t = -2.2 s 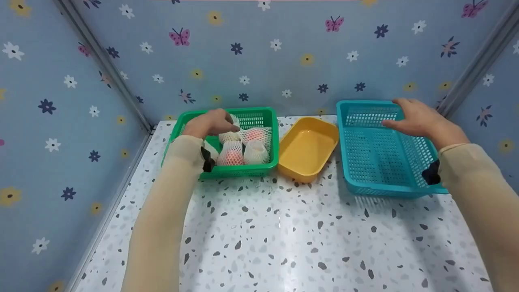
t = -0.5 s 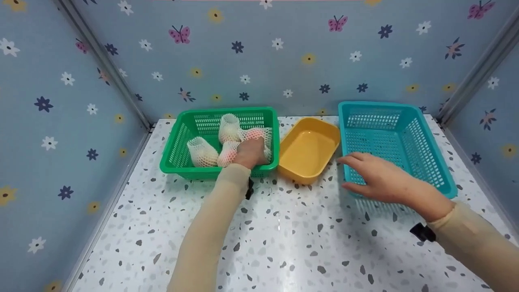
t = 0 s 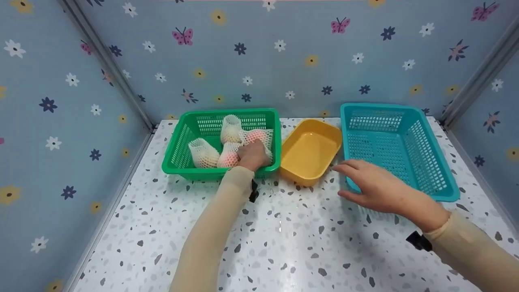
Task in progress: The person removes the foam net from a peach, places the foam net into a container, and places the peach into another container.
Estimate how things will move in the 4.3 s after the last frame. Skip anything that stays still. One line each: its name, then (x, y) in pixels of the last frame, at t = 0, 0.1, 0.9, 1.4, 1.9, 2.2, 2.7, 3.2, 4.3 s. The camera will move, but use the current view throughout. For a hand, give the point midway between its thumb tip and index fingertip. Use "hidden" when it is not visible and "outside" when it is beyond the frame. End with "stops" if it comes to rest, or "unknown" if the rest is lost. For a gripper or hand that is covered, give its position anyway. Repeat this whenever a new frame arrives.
yellow-pink peach: hidden hidden (266, 144) (272, 164) (291, 192) (298, 197) (307, 200) (312, 199) (311, 196)
white foam net: (268, 155) (269, 154) (267, 142) (274, 164) (292, 192) (299, 196) (308, 199) (313, 199) (311, 194)
left hand: (258, 151) (259, 150) (260, 138) (268, 161) (289, 188) (295, 190) (302, 194) (307, 192) (306, 191)
right hand: (328, 178) (328, 180) (338, 176) (345, 177) (346, 182) (337, 194) (339, 198) stops

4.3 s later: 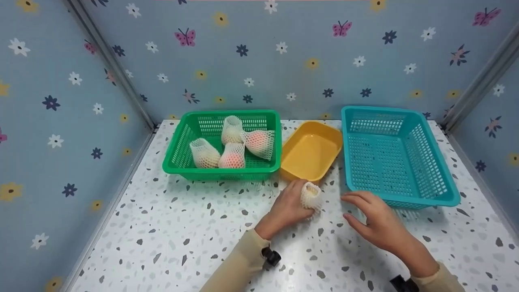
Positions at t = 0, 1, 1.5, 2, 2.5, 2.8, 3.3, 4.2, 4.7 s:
yellow-pink peach: (310, 198) (312, 210) stops
white foam net: (311, 196) (308, 201) (308, 201) (304, 202) (304, 204) (304, 204) (306, 202) (316, 184) (316, 155)
left hand: (305, 193) (286, 194) (274, 212) (267, 220) (263, 209) (265, 197) (271, 185) (275, 185) (285, 188)
right hand: (336, 204) (339, 206) (320, 195) (299, 186) (301, 188) (302, 187) (302, 184) (319, 166) (320, 146)

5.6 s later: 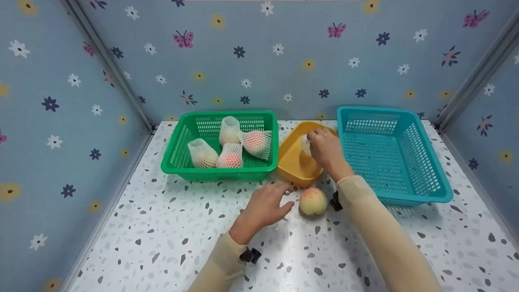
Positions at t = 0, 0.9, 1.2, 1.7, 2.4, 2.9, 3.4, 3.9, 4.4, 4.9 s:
white foam net: (307, 145) (300, 156) (306, 155) (309, 152) (308, 151) (309, 156) stops
left hand: (286, 194) (284, 194) (284, 194) (285, 195) (283, 194) (275, 194) (261, 199) (272, 199) (277, 200) (286, 206)
right hand: (303, 136) (290, 160) (294, 158) (294, 161) (294, 162) (302, 164) (308, 196) (298, 203) (298, 200) (315, 197)

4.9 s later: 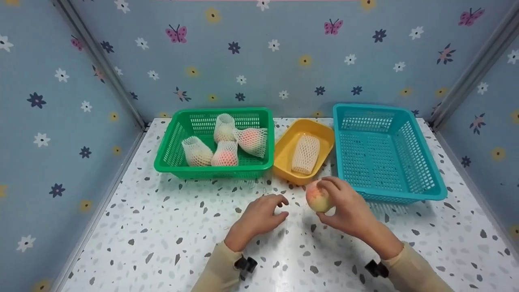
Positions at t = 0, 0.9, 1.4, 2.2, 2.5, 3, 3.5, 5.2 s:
yellow-pink peach: (319, 196) (362, 166) (362, 167) (358, 171) (357, 173) stops
left hand: (282, 204) (280, 212) (279, 213) (279, 213) (279, 215) (278, 215) (279, 215) (252, 135)
right hand: (311, 196) (352, 164) (352, 163) (348, 168) (346, 171) (343, 172) (347, 168) (306, 229)

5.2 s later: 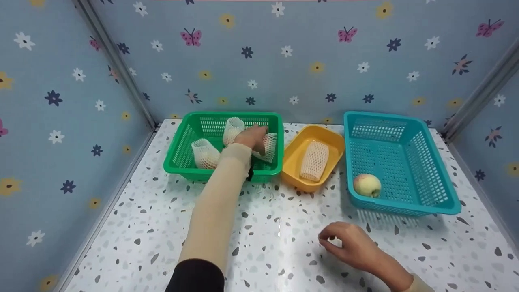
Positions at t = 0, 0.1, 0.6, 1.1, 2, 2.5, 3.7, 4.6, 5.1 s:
yellow-pink peach: (261, 144) (262, 144) (262, 146) (264, 139) (265, 164) (287, 189) (306, 197) (310, 203) (309, 204)
white foam net: (267, 146) (267, 145) (266, 148) (267, 140) (266, 165) (286, 192) (307, 200) stops
left hand: (262, 139) (262, 141) (257, 140) (260, 133) (263, 161) (285, 186) (305, 192) (306, 192) (303, 189)
right hand: (314, 237) (315, 239) (318, 242) (315, 209) (350, 175) (351, 173) (349, 188) (341, 194) (326, 212)

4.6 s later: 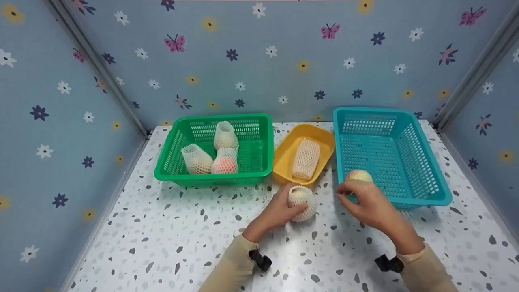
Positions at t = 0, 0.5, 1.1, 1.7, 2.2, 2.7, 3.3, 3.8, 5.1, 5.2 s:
yellow-pink peach: (302, 202) (300, 204) (306, 207) (306, 206) (304, 209) (304, 209) (307, 208) (301, 219) (291, 223) (287, 227)
white foam net: (302, 204) (300, 203) (306, 204) (306, 204) (303, 205) (303, 207) (307, 204) (315, 205) (321, 164) (319, 159)
left hand: (298, 192) (294, 189) (294, 192) (296, 194) (280, 202) (266, 205) (269, 204) (279, 200) stops
right hand: (330, 192) (316, 211) (320, 202) (313, 193) (296, 190) (299, 192) (307, 187) (319, 186) (328, 162) (325, 157)

